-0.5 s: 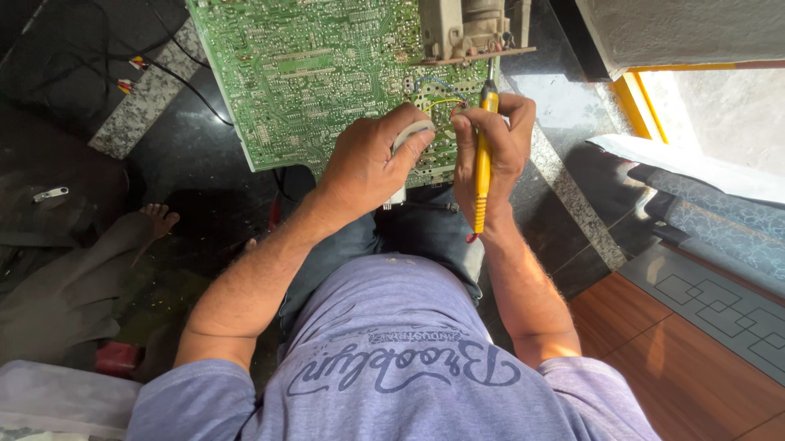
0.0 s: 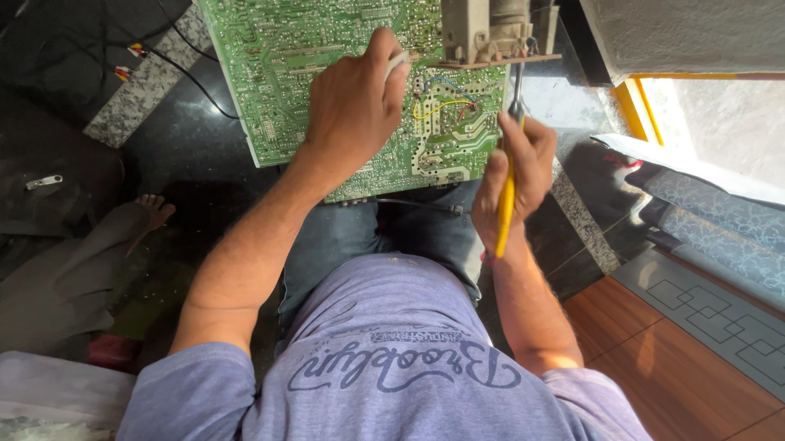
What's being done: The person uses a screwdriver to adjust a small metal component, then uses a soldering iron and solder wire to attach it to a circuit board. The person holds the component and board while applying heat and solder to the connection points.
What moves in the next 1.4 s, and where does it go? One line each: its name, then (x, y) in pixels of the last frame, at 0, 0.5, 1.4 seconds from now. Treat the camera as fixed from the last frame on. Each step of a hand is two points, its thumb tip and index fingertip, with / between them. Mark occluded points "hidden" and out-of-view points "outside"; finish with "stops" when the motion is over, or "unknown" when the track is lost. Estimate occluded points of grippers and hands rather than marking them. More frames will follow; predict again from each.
yellow soldering iron: (510, 165) (483, 162) (481, 157)
right hand: (492, 149)/(505, 115) (472, 150)/(479, 128) (472, 143)/(478, 122)

